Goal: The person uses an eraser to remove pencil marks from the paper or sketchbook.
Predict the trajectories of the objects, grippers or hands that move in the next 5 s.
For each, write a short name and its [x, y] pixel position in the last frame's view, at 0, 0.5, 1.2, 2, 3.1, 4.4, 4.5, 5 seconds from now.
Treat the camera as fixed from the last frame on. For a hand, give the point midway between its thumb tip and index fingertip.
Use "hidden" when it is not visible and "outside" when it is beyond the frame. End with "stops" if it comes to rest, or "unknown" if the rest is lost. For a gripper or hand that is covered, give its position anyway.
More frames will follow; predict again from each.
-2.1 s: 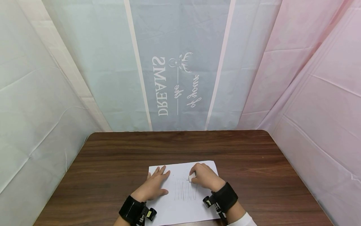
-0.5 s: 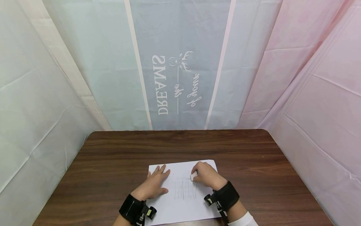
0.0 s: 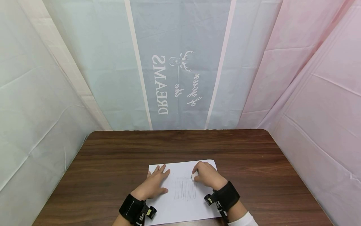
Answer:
small white eraser: [195, 176] [196, 176] [197, 175] [198, 175] [193, 167] [175, 179] stops
right hand: [196, 179] [198, 179] [199, 179] [199, 179] [192, 169] [173, 181] stops

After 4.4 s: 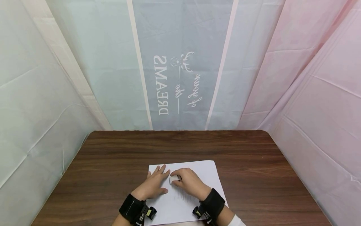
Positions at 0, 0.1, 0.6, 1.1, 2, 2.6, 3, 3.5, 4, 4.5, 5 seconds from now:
right hand: [173, 181] [173, 182] [173, 183] [174, 183] [176, 184] [177, 184] [178, 184] [178, 184] [180, 184] stops

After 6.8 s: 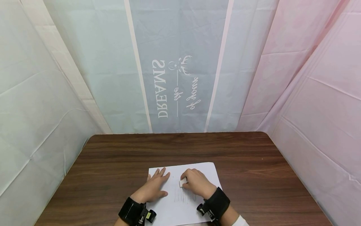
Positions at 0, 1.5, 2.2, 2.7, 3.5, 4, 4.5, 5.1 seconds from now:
small white eraser: [183, 183] [186, 182] [187, 182] [188, 182] [190, 183] stops
right hand: [184, 185] [187, 184] [188, 185] [189, 185] [191, 186] [191, 185] stops

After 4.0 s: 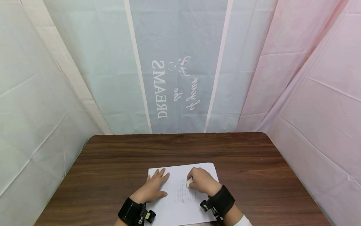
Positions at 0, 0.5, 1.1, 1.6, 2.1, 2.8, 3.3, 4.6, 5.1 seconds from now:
right hand: [191, 185] [192, 185] [193, 186] [195, 185] [196, 186] [197, 186] [198, 186] [196, 184] [188, 181]

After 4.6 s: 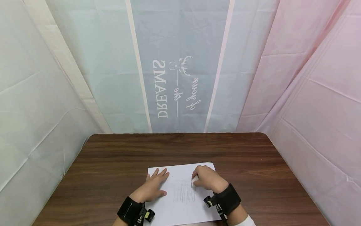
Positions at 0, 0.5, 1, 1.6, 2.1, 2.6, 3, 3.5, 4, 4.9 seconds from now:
small white eraser: [195, 180] [189, 176] [179, 180] [175, 185] [174, 186] [174, 186] [174, 186] [175, 186] stops
right hand: [196, 184] [188, 181] [178, 183] [173, 188] [172, 189] [172, 190] [173, 190] [175, 190] stops

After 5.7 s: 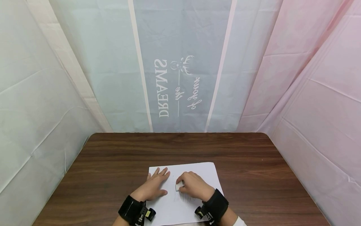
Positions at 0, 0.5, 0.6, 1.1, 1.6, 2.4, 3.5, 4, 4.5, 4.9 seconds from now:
small white eraser: [179, 186] [181, 186] [181, 186] [182, 186] [183, 186] [184, 186] [186, 186] stops
right hand: [180, 190] [181, 190] [182, 190] [183, 190] [184, 190] [185, 190] [188, 190] stops

